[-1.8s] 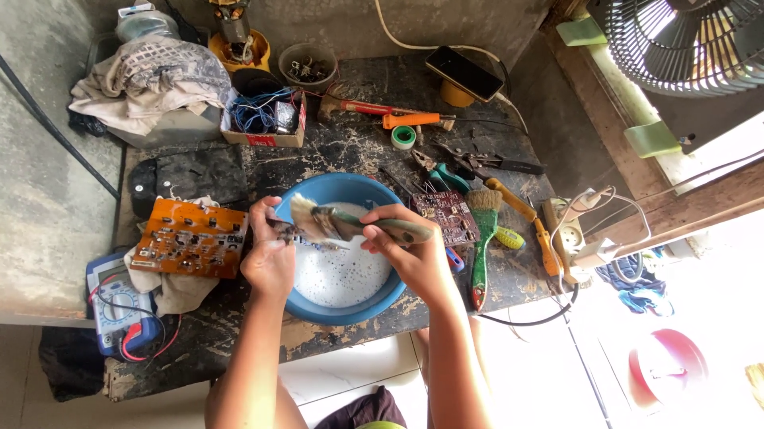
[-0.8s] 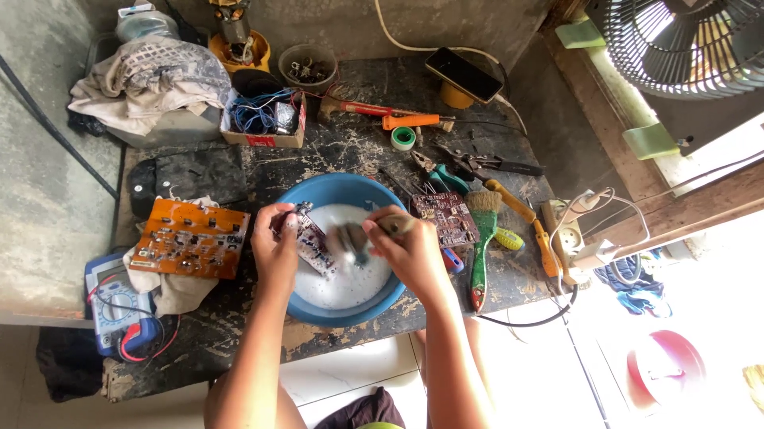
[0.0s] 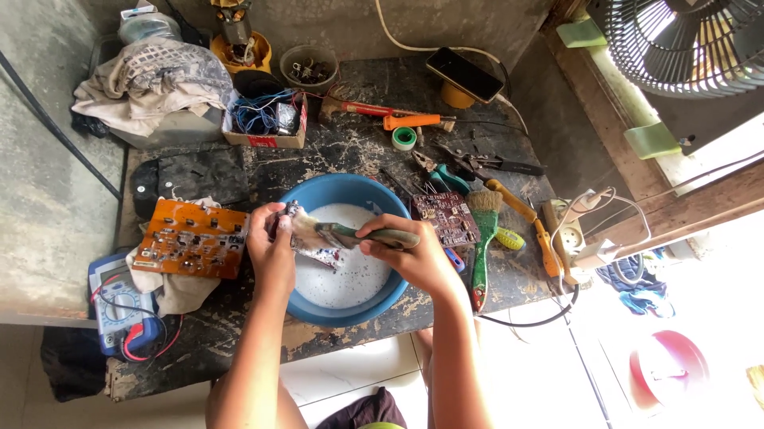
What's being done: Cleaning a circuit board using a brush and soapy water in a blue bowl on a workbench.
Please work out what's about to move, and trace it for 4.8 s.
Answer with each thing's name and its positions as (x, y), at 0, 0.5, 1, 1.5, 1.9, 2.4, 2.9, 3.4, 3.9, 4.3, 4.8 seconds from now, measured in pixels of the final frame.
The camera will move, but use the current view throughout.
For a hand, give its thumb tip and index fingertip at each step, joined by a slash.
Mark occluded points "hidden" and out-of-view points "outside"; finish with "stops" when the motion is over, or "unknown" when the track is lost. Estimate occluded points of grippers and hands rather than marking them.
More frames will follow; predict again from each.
paintbrush with worn grey-green handle: (351, 237) (347, 245) (346, 248) (349, 250) (362, 246) (371, 236) (370, 232) (368, 227) (357, 234) (348, 240) (352, 240)
left hand: (287, 221)/(283, 210) (285, 220)/(278, 208) (285, 218)/(278, 207) (286, 218)/(279, 208) (279, 218)/(275, 209) (276, 212)/(277, 208) (275, 214)/(277, 208) stops
right hand: (363, 250)/(359, 239) (358, 253)/(354, 246) (354, 252)/(350, 249) (358, 250)/(352, 248) (362, 246)/(359, 243) (383, 222)/(377, 226) (389, 216)/(383, 221) (385, 214)/(378, 218) (362, 241)/(361, 232) (358, 256)/(355, 245) (365, 255)/(362, 245)

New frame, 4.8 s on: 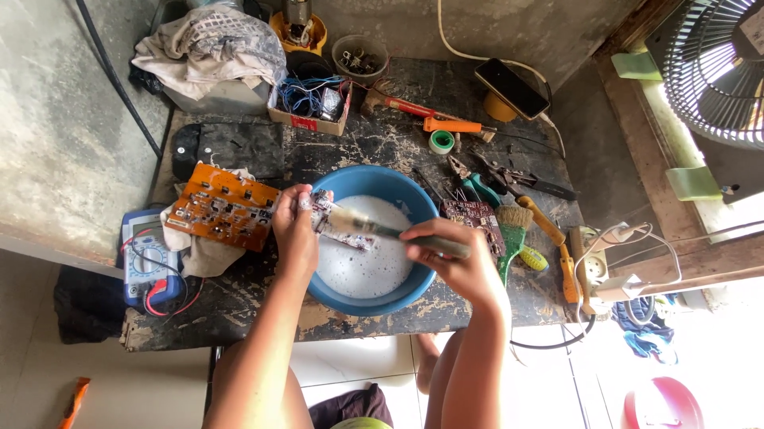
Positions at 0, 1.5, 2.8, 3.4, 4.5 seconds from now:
paintbrush with worn grey-green handle: (392, 234) (406, 232) (410, 212) (403, 222) (402, 217)
right hand: (402, 250)/(400, 240) (417, 228)/(417, 225) (422, 216)/(430, 216) (414, 221)/(415, 227) (419, 215)/(421, 221)

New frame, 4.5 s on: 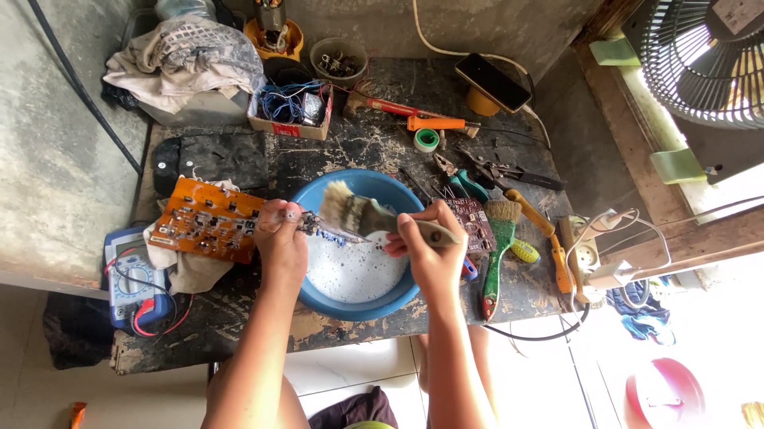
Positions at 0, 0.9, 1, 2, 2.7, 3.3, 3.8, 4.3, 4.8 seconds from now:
paintbrush with worn grey-green handle: (386, 220) (396, 231) (393, 234) (397, 232) (395, 231) (389, 231) (386, 226) (399, 222) (400, 226)
small narrow circuit board with green back: (328, 230) (333, 221) (331, 223) (333, 223) (331, 222) (331, 219) (320, 208) (324, 203) (318, 215)
left hand: (295, 204)/(286, 206) (292, 200)/(287, 202) (309, 200)/(310, 201) (312, 202)/(317, 206) (308, 203)/(319, 205) (310, 209)/(320, 189) (302, 212)/(309, 182) (334, 221)/(308, 178) (331, 213)/(323, 207)
right hand: (402, 217)/(405, 222) (405, 223)/(409, 227) (396, 225)/(400, 231) (409, 218)/(410, 224) (405, 218)/(406, 224) (396, 219)/(395, 225) (406, 214)/(403, 220) (419, 210)/(413, 217) (421, 219)/(418, 223)

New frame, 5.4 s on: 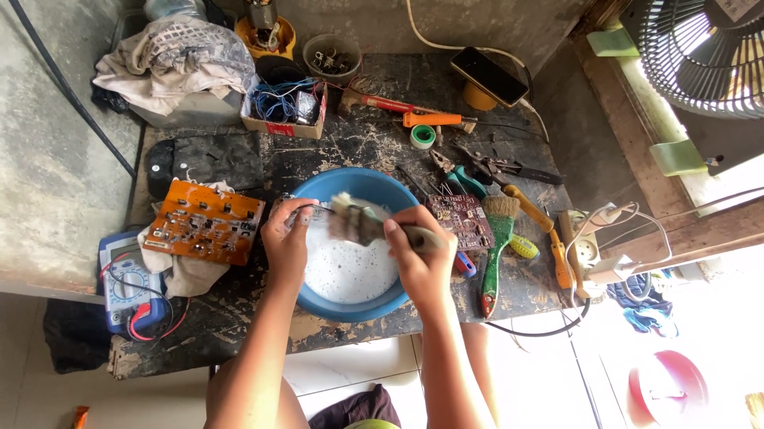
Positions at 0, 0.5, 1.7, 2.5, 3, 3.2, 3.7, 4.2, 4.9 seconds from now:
paintbrush with worn grey-green handle: (382, 226) (388, 226) (384, 218) (394, 217) (388, 210) (398, 218) (387, 211) (385, 213) (394, 225)
small narrow circuit board with green back: (321, 212) (332, 210) (340, 229) (344, 229) (348, 229) (343, 221) (346, 229) (340, 223) (335, 216)
left hand: (310, 206)/(316, 204) (317, 207)/(322, 197) (314, 210)/(316, 195) (326, 217)/(327, 202) (340, 218)/(333, 195) (332, 217)/(326, 194) (322, 224)/(324, 197) (323, 216)/(320, 196) (313, 212)/(306, 194)
right hand: (390, 221)/(388, 228) (391, 219)/(391, 222) (403, 211)/(398, 214) (410, 209)/(405, 213) (405, 209)/(401, 209) (411, 210)/(407, 212) (401, 211)/(398, 207) (397, 214)/(394, 214) (397, 223)/(393, 222)

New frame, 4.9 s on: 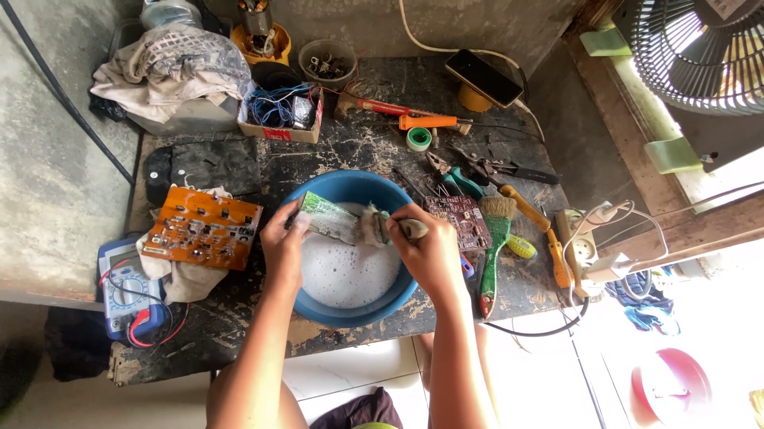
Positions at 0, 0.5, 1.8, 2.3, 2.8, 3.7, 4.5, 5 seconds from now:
paintbrush with worn grey-green handle: (389, 228) (375, 228) (378, 237) (365, 227) (372, 220) (376, 231) (384, 228) (395, 232)
small narrow circuit board with green back: (332, 219) (329, 217) (329, 216) (330, 216) (330, 218) (329, 215) (326, 215) (324, 205)
left hand: (309, 216)/(302, 198) (295, 213)/(302, 197) (296, 215)/(300, 197) (298, 215)/(300, 199) (296, 214)/(303, 197) (291, 215)/(299, 196) (294, 215)/(304, 197) (287, 215)/(297, 195)
right hand: (393, 226)/(388, 224) (379, 235)/(376, 229) (387, 240)/(378, 236) (377, 238)/(373, 229) (383, 237)/(379, 227) (394, 248)/(387, 240) (393, 248)/(386, 243) (403, 243)/(398, 236)

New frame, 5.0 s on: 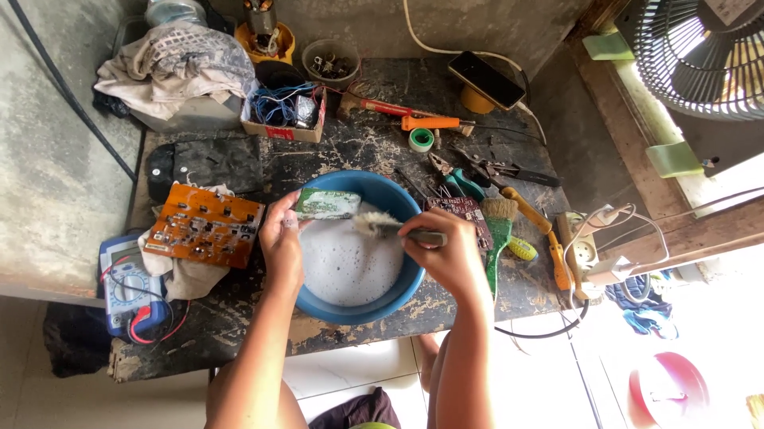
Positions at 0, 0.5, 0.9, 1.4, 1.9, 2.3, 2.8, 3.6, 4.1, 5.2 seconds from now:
paintbrush with worn grey-green handle: (398, 231) (366, 230) (365, 275) (418, 213) (393, 219) (373, 221) (392, 220) (398, 220) (375, 215) (380, 235)
small narrow circuit board with green back: (327, 204) (317, 198) (313, 199) (322, 203) (330, 210) (332, 215) (330, 213) (334, 212) (320, 216) (331, 238)
left hand: (289, 213)/(300, 193) (281, 213)/(288, 191) (275, 214)/(281, 193) (287, 212)/(294, 192) (300, 210)/(302, 192) (315, 210)/(314, 195) (309, 208)/(308, 195) (304, 213)/(312, 198) (290, 216)/(292, 208) (302, 213)/(314, 215)
right hand: (406, 242)/(401, 235) (374, 247)/(365, 237) (383, 294)/(373, 284) (437, 211)/(439, 205) (403, 208)/(401, 211) (376, 218)/(378, 218) (415, 207)/(412, 210) (410, 211)/(410, 209) (384, 221)/(382, 217) (401, 219)/(398, 221)

